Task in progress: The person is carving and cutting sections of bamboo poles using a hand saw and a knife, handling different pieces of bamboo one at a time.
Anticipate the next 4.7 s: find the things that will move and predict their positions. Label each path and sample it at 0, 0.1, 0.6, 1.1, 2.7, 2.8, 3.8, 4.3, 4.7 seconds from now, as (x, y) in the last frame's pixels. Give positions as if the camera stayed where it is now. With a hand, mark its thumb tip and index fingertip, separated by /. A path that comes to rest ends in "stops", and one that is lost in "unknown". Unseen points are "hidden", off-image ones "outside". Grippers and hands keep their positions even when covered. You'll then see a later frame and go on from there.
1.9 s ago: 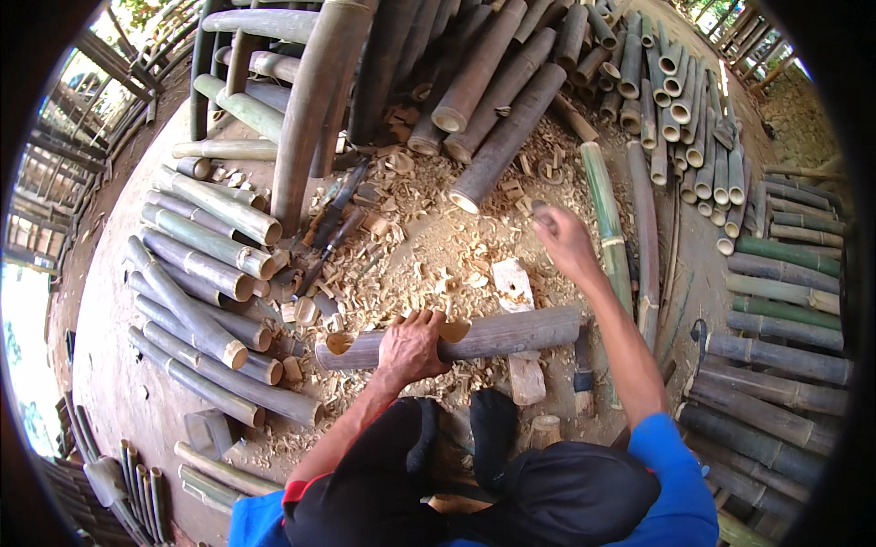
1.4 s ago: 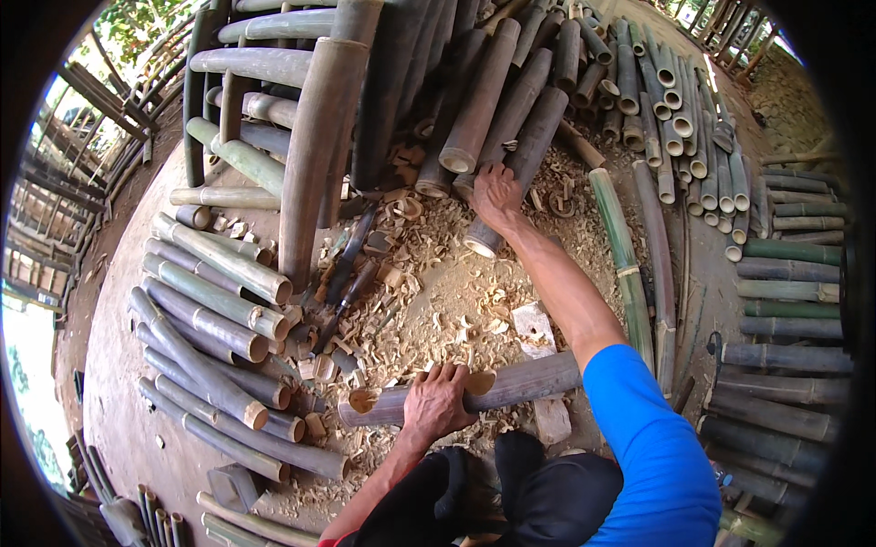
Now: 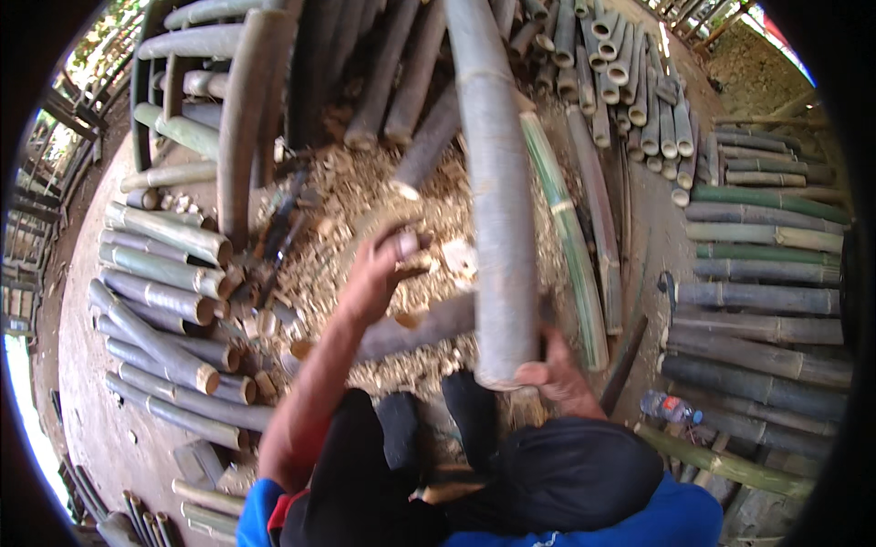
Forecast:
plain gray bamboo section: (498, 171) (439, 207) (386, 222) (382, 290) (376, 277) (373, 279) (385, 269) (397, 253) (388, 259)
left hand: (410, 249)/(416, 230) (434, 222)/(442, 210) (358, 286)/(346, 233) (349, 319)/(342, 278) (256, 348)/(223, 277) (258, 348)/(221, 275) (330, 318)/(290, 254) (368, 301)/(348, 266) (339, 305)/(322, 265)
right hand: (510, 369)/(494, 319) (475, 410)/(470, 347) (555, 304)/(571, 274) (532, 310)/(532, 298) (405, 312)/(411, 234) (391, 313)/(396, 233) (383, 300)/(359, 253) (508, 190)/(529, 159) (555, 212)/(550, 208)

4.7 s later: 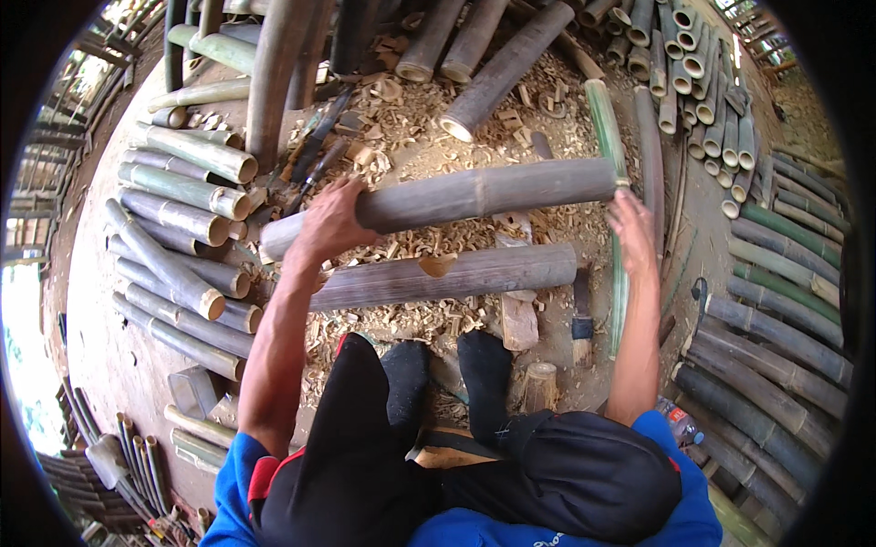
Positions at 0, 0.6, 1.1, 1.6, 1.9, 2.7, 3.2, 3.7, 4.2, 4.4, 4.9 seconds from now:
notched bamboo section: (430, 278) (433, 277) (448, 279) stops
plain gray bamboo section: (438, 198) (431, 226) (433, 228) (425, 233) (427, 233) (426, 235) (412, 236) (409, 239) (409, 239) (408, 237) (415, 235)
short carving knife: (582, 317) (582, 317) (582, 317) (582, 317) (582, 317) (582, 317) (602, 332) (462, 306) (460, 307) (462, 302) (504, 297)
left hand: (377, 238)/(365, 193) (377, 260)/(368, 213) (439, 249)/(403, 219) (414, 256)/(387, 222) (417, 254)/(383, 228) (406, 303)/(414, 220) stops
right hand: (621, 190)/(614, 184) (565, 271)/(564, 271) (585, 277)/(586, 278) (579, 270)/(587, 247) (578, 259)/(583, 237) (594, 271)/(606, 257) (614, 318)/(611, 319) (478, 323)/(479, 312) (473, 316)/(475, 303) (476, 313)/(480, 304) (507, 310)/(511, 294)

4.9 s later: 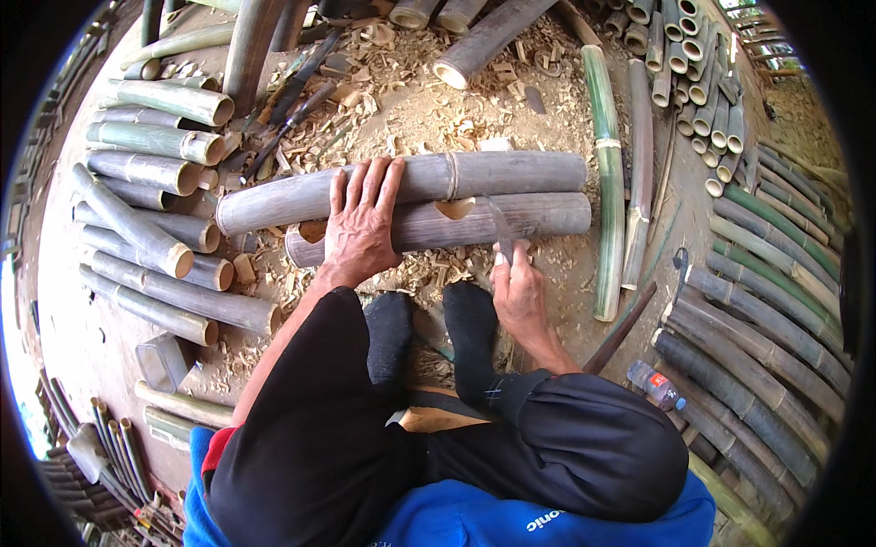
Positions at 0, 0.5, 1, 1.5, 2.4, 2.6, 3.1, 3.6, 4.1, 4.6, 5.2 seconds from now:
plain gray bamboo section: (404, 179) (405, 180) (397, 167) (403, 168) (387, 177) (389, 176) (394, 172) (393, 174) (399, 173) (406, 154) (423, 177)
short carving knife: (504, 242) (498, 231) (545, 223) (402, 260) (341, 252) (342, 254) (366, 253) (374, 246) (371, 240) (639, 198) (561, 276)
left hand: (394, 248)/(398, 159) (395, 248)/(401, 160) (387, 246)/(385, 155) (317, 261)/(282, 173) (324, 264)/(272, 184) (324, 262)/(273, 184) (326, 264)/(283, 183) (322, 262)/(286, 184) (323, 262)/(285, 185) (301, 248)/(274, 171) (360, 282)/(366, 218)
right hand: (498, 261)/(501, 245) (495, 247)/(500, 242) (542, 226)/(537, 236) (401, 268)/(400, 265) (340, 271)/(343, 260) (342, 269)/(344, 260) (364, 270)/(363, 262) (373, 261)/(377, 253) (371, 256)/(382, 250) (638, 212)/(660, 234) (551, 297)/(569, 278)

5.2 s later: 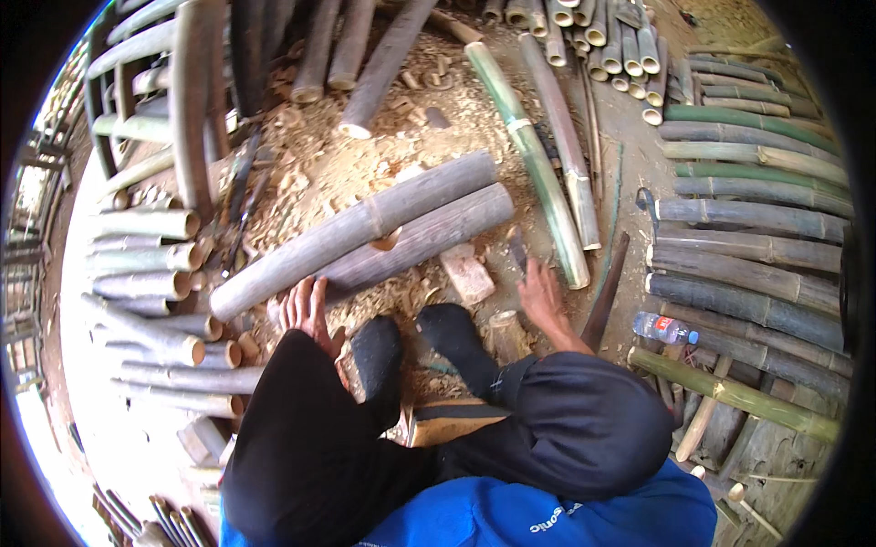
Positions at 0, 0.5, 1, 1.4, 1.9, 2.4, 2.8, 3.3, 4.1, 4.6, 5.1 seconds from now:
notched bamboo section: (400, 248) (400, 248) (514, 111) (619, 159) (608, 154) stops
plain gray bamboo section: (359, 224) (359, 224) (359, 224) (359, 224) (333, 216) (383, 150) (318, 255) (303, 248) (322, 264) (322, 261) (313, 267)
long machete with dark wrapped handle: hidden (542, 132) (542, 132) (542, 132) (542, 132) (542, 132) (542, 132) (542, 132) (542, 132) (542, 132) (512, 109)
green bamboo pole: (537, 157) (537, 157) (537, 157) (537, 157) (537, 157) (537, 157) (537, 157) (537, 157) (529, 150) (599, 145) (575, 151)
slim brownish bamboo pole: (567, 137) (567, 137) (567, 137) (567, 137) (567, 137) (567, 137) (567, 137) (567, 137) (567, 137) (567, 137) (553, 122)
pale wooden support block: (457, 257) (457, 257) (457, 257) (457, 257) (443, 237) (443, 237) (436, 250) (422, 236) (426, 267) stops
left hand: (338, 330)/(319, 276) (337, 327)/(315, 282) (379, 206)/(392, 102) (381, 276)/(385, 273) (283, 223)/(287, 217) (380, 184)/(356, 132) (303, 273)/(305, 235) (283, 282)/(286, 233) (333, 284)/(331, 246) stops
right hand: (518, 282)/(529, 258) (495, 257)/(507, 199) (543, 230)/(568, 193) (616, 207)/(638, 201) (458, 300)/(480, 265) (458, 298)/(473, 260) (451, 300)/(470, 261) (418, 299)/(445, 264) (528, 208)/(550, 176) (593, 195)/(614, 167) (529, 143)/(530, 130)

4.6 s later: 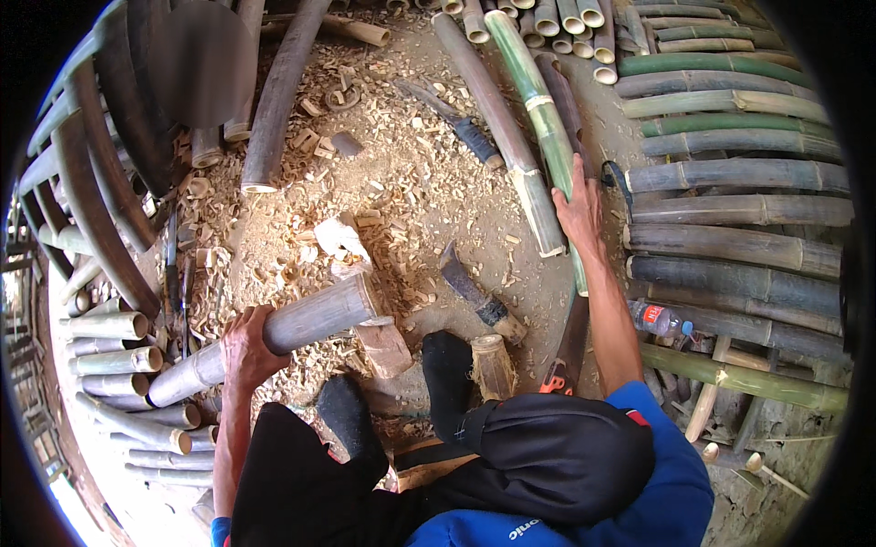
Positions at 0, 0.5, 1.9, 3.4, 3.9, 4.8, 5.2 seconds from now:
long machete with dark wrapped handle: (458, 123) (432, 119) (348, 278) (382, 296) (321, 280) (330, 283) (341, 283)
green bamboo pole: (550, 137) (515, 160) stops
slim brownish bamboo pole: (509, 130) (492, 111) (470, 142) stops
left hand: (285, 353)/(272, 312) (287, 355)/(273, 317) (302, 349)/(283, 318) (303, 344)/(285, 314) (304, 343)/(283, 312) (304, 340)/(284, 303) (290, 362)/(276, 322)
right hand: (556, 189)/(576, 152) (472, 142)/(472, 126) (410, 310)/(418, 289) (415, 300)/(422, 284) (401, 320)/(408, 297) (398, 316)/(407, 288) (402, 306)/(408, 280)

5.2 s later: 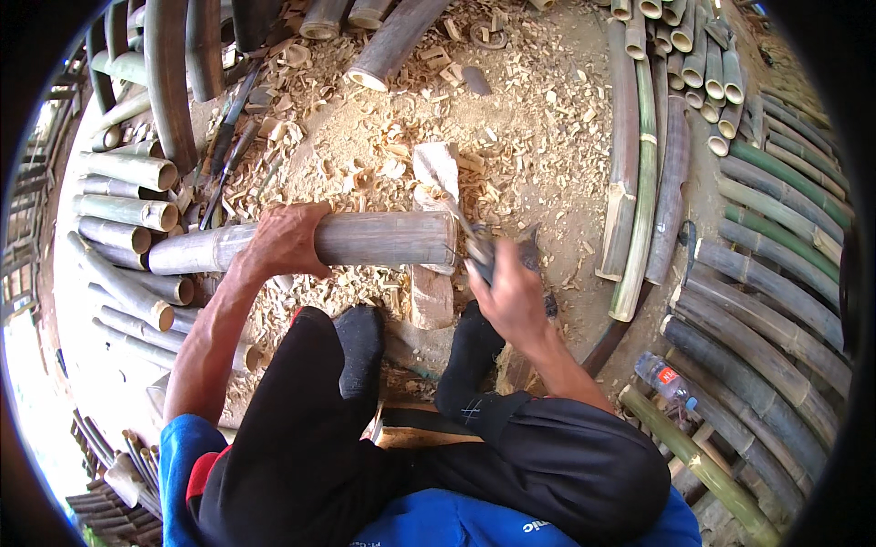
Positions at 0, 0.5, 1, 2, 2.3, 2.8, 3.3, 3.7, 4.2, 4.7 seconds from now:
long machete with dark wrapped handle: (458, 216) (487, 250) (443, 193) (458, 205) (472, 191) (468, 228) (451, 204) (450, 204) (454, 196) (451, 189)
left hand: (323, 273)/(324, 225) (326, 265)/(322, 224) (325, 262)/(321, 219) (329, 256)/(324, 209) (320, 270)/(324, 220) (329, 263)/(325, 220) (327, 262)/(324, 214) (329, 263)/(325, 219) (331, 257)/(319, 214) (326, 267)/(328, 214)
right hand: (472, 264)/(491, 241) (485, 271)/(501, 256) (472, 271)/(493, 248) (483, 262)/(499, 251) (486, 276)/(509, 253) (477, 263)/(495, 242) (479, 261)/(494, 233) (481, 266)/(499, 242) (484, 272)/(506, 253) (479, 277)/(504, 236)

